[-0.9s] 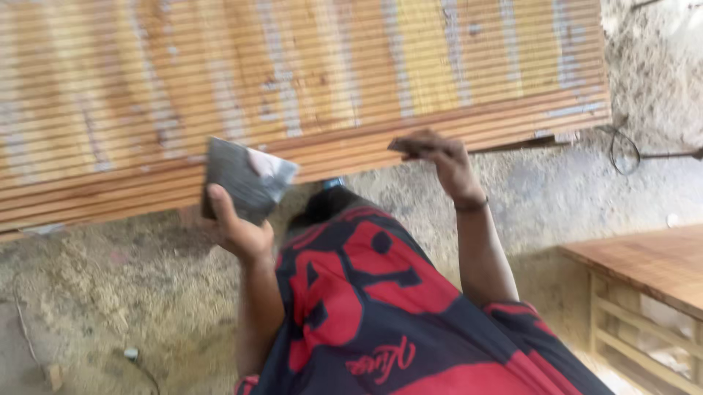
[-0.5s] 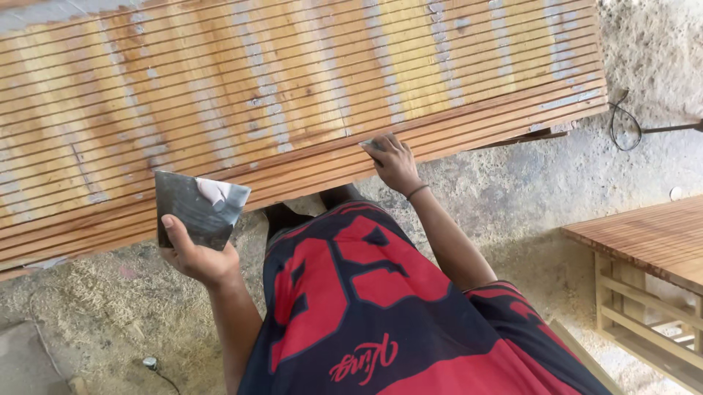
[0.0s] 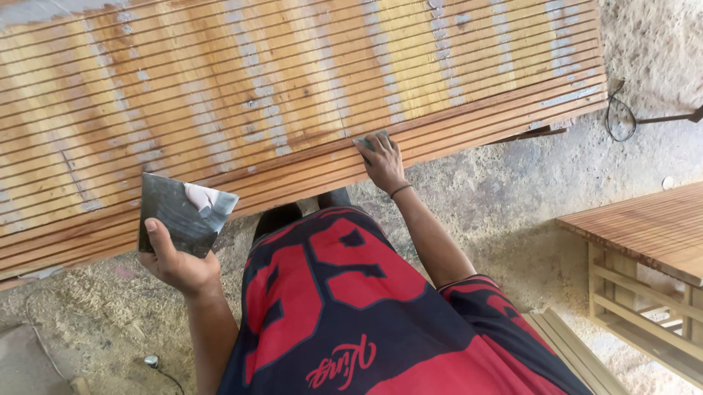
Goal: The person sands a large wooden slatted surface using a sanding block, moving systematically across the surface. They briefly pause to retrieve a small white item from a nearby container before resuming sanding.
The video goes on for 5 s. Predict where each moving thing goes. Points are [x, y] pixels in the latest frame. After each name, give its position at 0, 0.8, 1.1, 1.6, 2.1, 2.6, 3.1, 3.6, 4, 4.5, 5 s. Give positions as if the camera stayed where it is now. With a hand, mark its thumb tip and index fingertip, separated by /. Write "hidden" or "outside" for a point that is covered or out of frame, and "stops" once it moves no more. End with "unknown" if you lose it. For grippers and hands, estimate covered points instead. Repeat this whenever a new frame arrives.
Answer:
large dark metal putty plate: [185, 213] [181, 227] [184, 228] [188, 229] [197, 221] [191, 227] [191, 232] [195, 232] [181, 232] [180, 235] [170, 231]
small metal putty scraper: [371, 144] [367, 132] [365, 129] [364, 128] [365, 118] [368, 107] [363, 87] [361, 94] [326, 97] [329, 97] [321, 93]
left hand: [144, 228]/[146, 220] [145, 235]/[157, 221] [147, 236]/[155, 223] [150, 237]/[162, 221] [163, 227]/[176, 212] [156, 235]/[172, 219] [157, 240]/[169, 225] [162, 233]/[171, 218] [146, 242]/[163, 229] [146, 244]/[161, 234] [136, 242]/[150, 232]
right hand: [362, 161]/[355, 146] [358, 148]/[350, 134] [355, 144]/[348, 131] [360, 137]/[352, 130] [357, 136]/[348, 120] [360, 116]/[353, 109] [356, 103]/[346, 88] [354, 98]/[346, 94] [322, 114]/[311, 102] [323, 114]/[312, 102] [317, 112]/[304, 98]

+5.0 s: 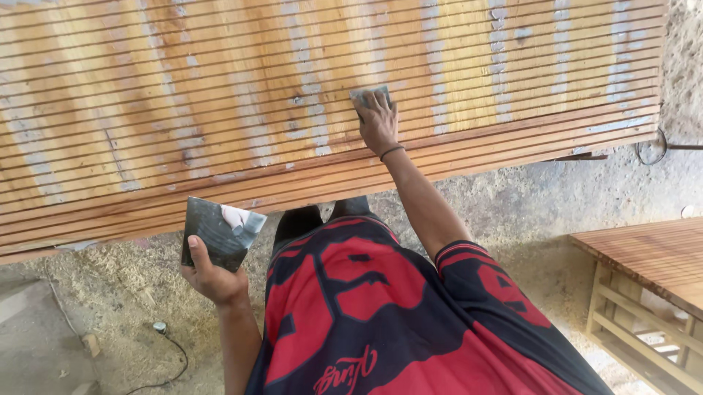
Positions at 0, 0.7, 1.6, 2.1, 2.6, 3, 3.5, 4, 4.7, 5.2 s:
large dark metal putty plate: [221, 233] [218, 236] [241, 226] [265, 238] [297, 279] [243, 328] outside outside outside outside
small metal putty scraper: [371, 99] [364, 101] [312, 161] [316, 228] [309, 267] [278, 311] outside outside outside outside
left hand: [190, 242]/[202, 232] [186, 246]/[201, 233] [206, 229]/[221, 203] [230, 245]/[244, 225] [278, 281]/[278, 246] [226, 328]/[228, 294] outside outside outside outside
right hand: [364, 117]/[353, 102] [355, 115]/[345, 104] [326, 172]/[305, 156] [341, 245]/[306, 247] [336, 284]/[298, 293] [307, 316]/[268, 336] outside outside outside outside

